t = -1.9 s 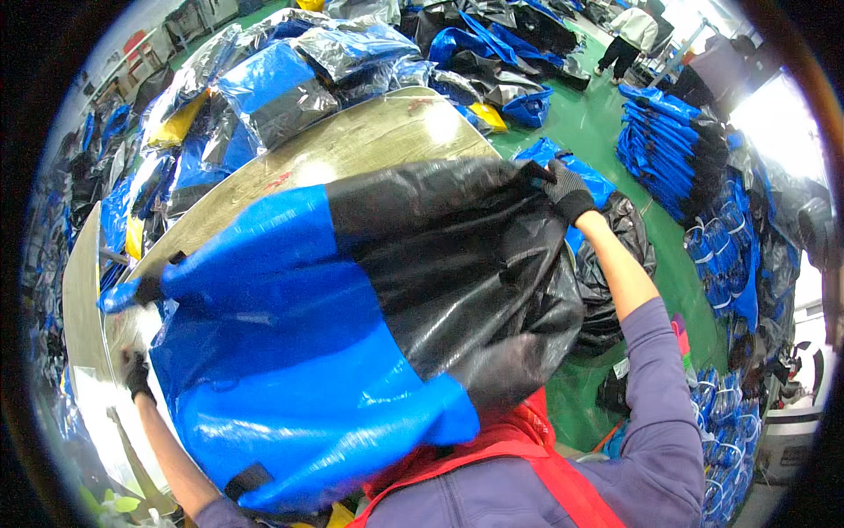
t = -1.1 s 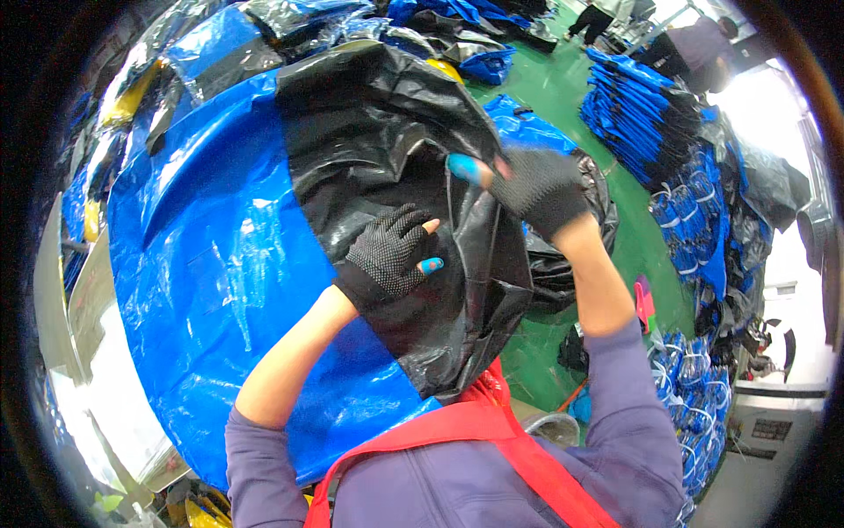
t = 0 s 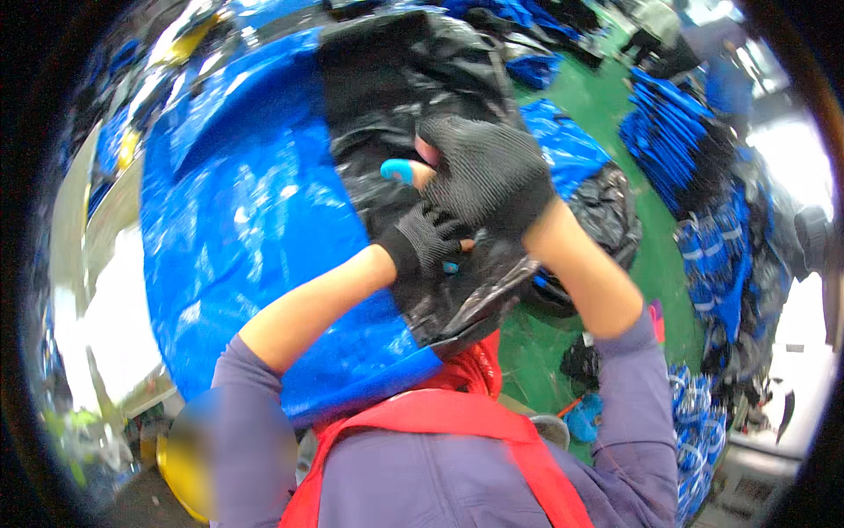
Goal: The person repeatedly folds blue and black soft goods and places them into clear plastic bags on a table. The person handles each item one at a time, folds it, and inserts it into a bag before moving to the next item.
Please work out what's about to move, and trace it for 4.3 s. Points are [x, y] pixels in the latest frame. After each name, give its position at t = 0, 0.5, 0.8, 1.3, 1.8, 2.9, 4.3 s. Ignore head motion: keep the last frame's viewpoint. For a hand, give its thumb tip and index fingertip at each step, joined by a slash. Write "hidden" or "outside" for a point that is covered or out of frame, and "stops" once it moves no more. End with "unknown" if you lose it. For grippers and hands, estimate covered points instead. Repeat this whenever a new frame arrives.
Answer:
blue and black tarpaulin bag: [330, 218] [335, 225] [314, 251] [341, 252] [339, 232] [333, 167] [363, 213]
left hand: [447, 275]/[472, 237] [205, 402]/[200, 398] [189, 422]/[187, 413] [473, 392]/[495, 360] [325, 226]/[320, 181] [362, 154]/[373, 119] [371, 178]/[365, 132]
right hand: [421, 191]/[443, 154] [456, 171]/[460, 117] [455, 170]/[451, 114] [419, 177]/[435, 123] [426, 170]/[439, 125] [375, 23]/[383, 19] [472, 72]/[475, 54]

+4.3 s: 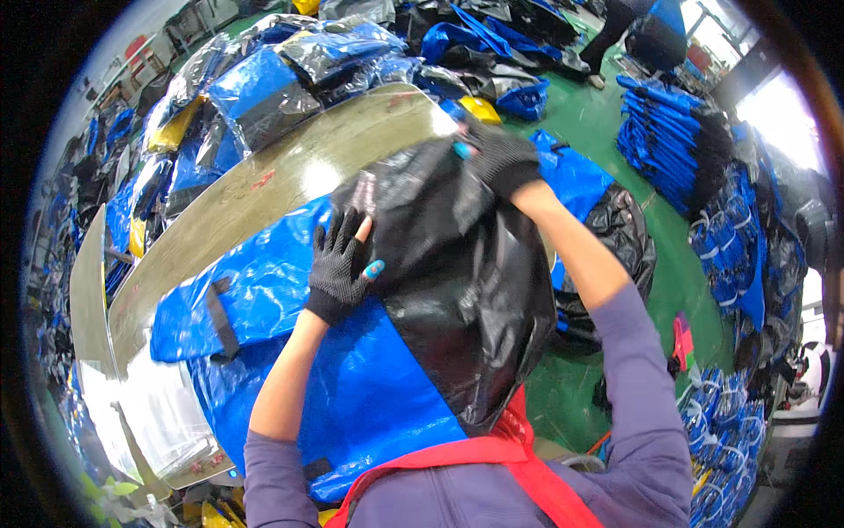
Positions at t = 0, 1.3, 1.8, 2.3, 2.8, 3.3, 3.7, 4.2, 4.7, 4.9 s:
blue and black tarpaulin bag: [376, 310] [380, 309] [372, 295] [321, 317] [335, 309] [350, 299] [350, 291] [340, 291] stops
left hand: [378, 271]/[365, 225] [435, 247]/[430, 210] [395, 324]/[406, 296] [226, 448]/[221, 439] [220, 417]/[213, 419] [321, 352]/[297, 312] [386, 310]/[364, 265] [386, 306]/[373, 264] [387, 295]/[391, 264] [333, 331]/[335, 295]
right hand: [459, 144]/[460, 121] [555, 327]/[511, 271] [449, 225]/[445, 214] [454, 221]/[462, 207] [427, 245]/[452, 230] [487, 233]/[513, 213] [484, 235]/[510, 228] [443, 312]/[432, 254] [360, 221]/[384, 206] [377, 225]/[396, 210]

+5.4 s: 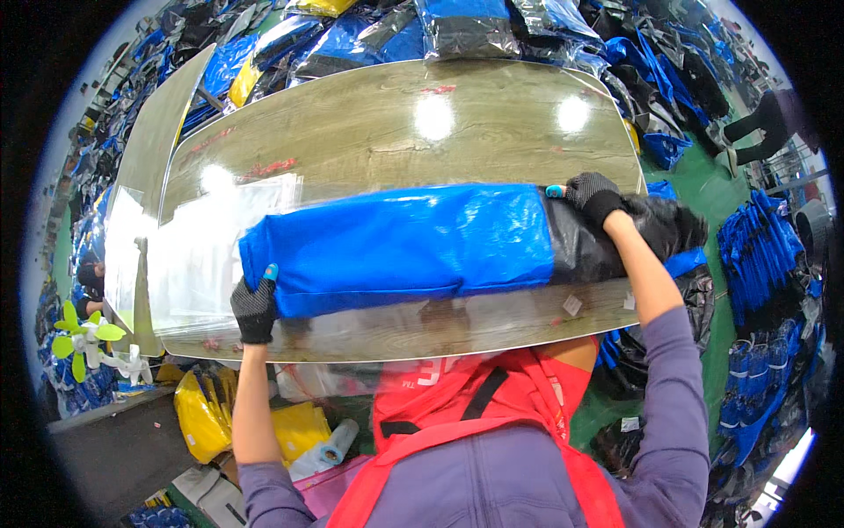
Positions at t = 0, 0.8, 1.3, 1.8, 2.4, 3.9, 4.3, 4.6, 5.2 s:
blue and black tarpaulin bag: [455, 244] [493, 236] [480, 232] [432, 257] [416, 262] [492, 244] [492, 245] [544, 204] [589, 298]
clear plastic bag: [363, 346] [363, 346] [363, 346] [363, 346] [363, 346] [363, 346] [363, 346] [435, 313] [432, 305]
left hand: [275, 275]/[269, 284] [539, 271]/[541, 215] [560, 264]/[566, 224] [417, 209]/[418, 171] [384, 262]/[361, 212] [538, 254]/[552, 205] [390, 238]/[371, 230] [507, 213]/[474, 181] [506, 301]/[480, 262]
right hand: [548, 191]/[569, 194] [605, 214]/[602, 203] [617, 244]/[633, 214] [467, 279]/[464, 226] [454, 237]/[459, 190] [444, 336]/[429, 309] [496, 294]/[521, 226] [570, 282]/[599, 223] [609, 337]/[611, 316]

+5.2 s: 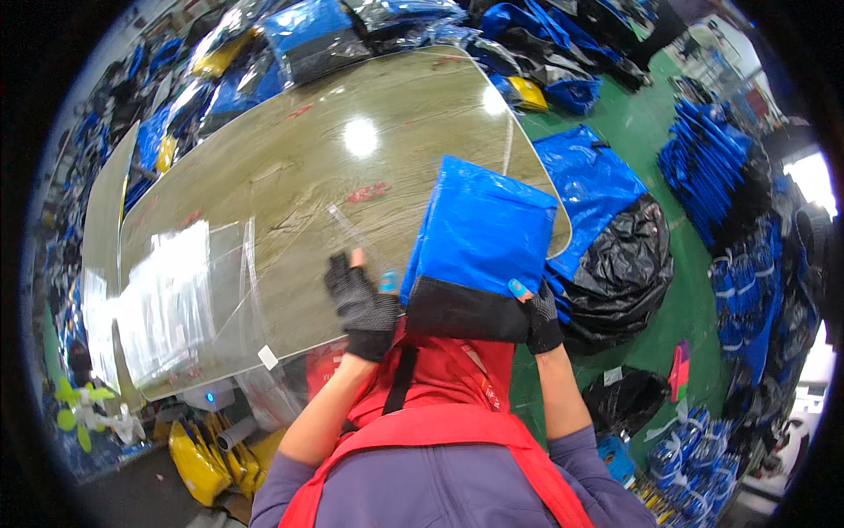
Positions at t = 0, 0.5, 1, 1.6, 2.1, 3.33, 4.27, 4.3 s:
blue and black tarpaulin bag: [481, 251] [455, 316] [482, 267] [396, 312] [363, 341] [378, 344] [375, 350] [380, 350]
clear plastic bag: [320, 297] [324, 232] [318, 223] [311, 223] [315, 225] [364, 240] [359, 271] [366, 265]
left hand: [390, 276]/[355, 247] [454, 256]/[465, 218] [357, 248]/[347, 239] [343, 255]/[340, 248] [322, 302]/[320, 285] [339, 361]/[333, 338] [331, 333]/[340, 315] [330, 327]/[340, 309]
right hand: [513, 283]/[519, 263] [503, 317]/[494, 282] [531, 267]/[524, 247] [436, 306]/[437, 279] [398, 243]/[397, 243] [431, 352]/[424, 353] [436, 391]/[432, 355] [435, 394]/[429, 353]

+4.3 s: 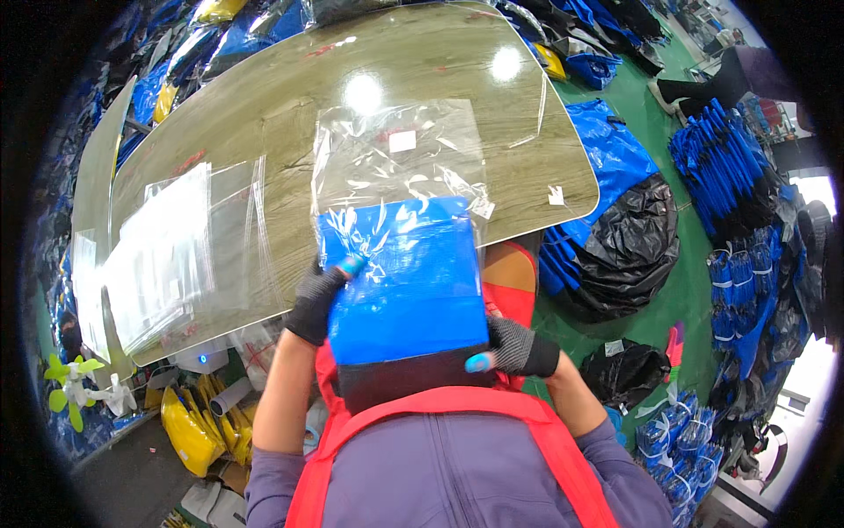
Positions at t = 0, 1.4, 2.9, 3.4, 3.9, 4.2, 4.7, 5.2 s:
blue and black tarpaulin bag: [406, 301] [410, 299] [402, 293] [404, 288] [426, 243] [404, 268] [402, 288] [390, 282]
clear plastic bag: [400, 205] [422, 244] [397, 265] [401, 263] [425, 279] [396, 304] [396, 308] [386, 304]
left hand: [353, 273]/[360, 255] [338, 295]/[338, 276] [345, 276]/[348, 267] [343, 313]/[349, 290] [336, 234]/[325, 191] [390, 261]/[375, 226] [405, 262]/[382, 222] [347, 238]/[331, 202]
right hand: [466, 349]/[456, 306] [461, 320]/[451, 274] [449, 267]/[442, 251] [458, 310]/[446, 281] [517, 185]/[490, 139] [449, 267]/[441, 168] [400, 226]/[415, 203] [418, 230]/[414, 148]

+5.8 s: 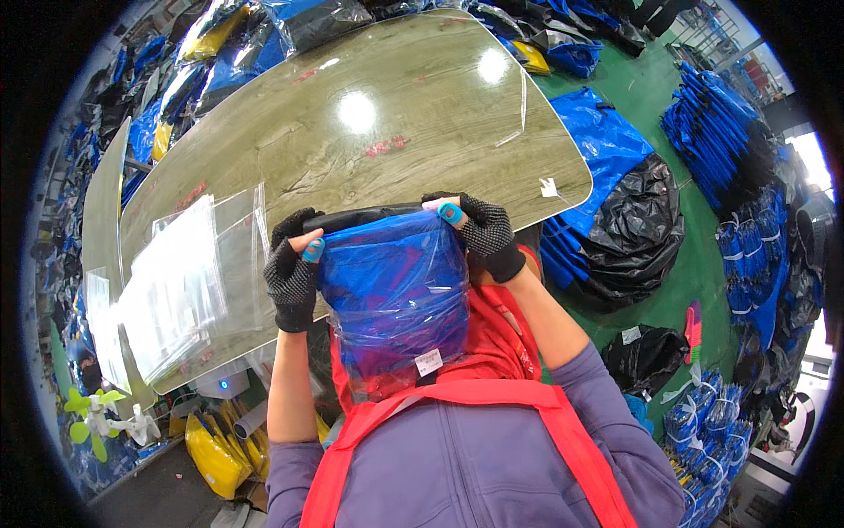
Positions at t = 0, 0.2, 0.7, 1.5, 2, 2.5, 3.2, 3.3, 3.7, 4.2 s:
blue and black tarpaulin bag: [393, 293] [391, 295] [400, 309] [406, 287] [407, 286] [427, 233] [423, 276] [423, 277] [404, 295] [401, 286]
clear plastic bag: [393, 310] [392, 306] [403, 324] [407, 305] [406, 290] [425, 205] [416, 252] [415, 254] [400, 272] [395, 257]
left hand: [315, 241]/[319, 231] [292, 241]/[301, 228] [353, 291]/[342, 248] [364, 289]/[348, 227] [317, 225]/[321, 223] [395, 80]/[384, 53] [338, 225]/[349, 225] [332, 211]/[339, 219] [338, 226]/[331, 206] [301, 174]/[325, 173]
right hand: [441, 210]/[429, 207] [435, 210]/[428, 207] [376, 261]/[402, 218] [469, 225]/[458, 182] [466, 199]/[461, 200] [377, 121]/[379, 127] [448, 200]/[451, 184] [439, 190]/[443, 185] [431, 171]/[427, 187] [481, 131]/[483, 124]

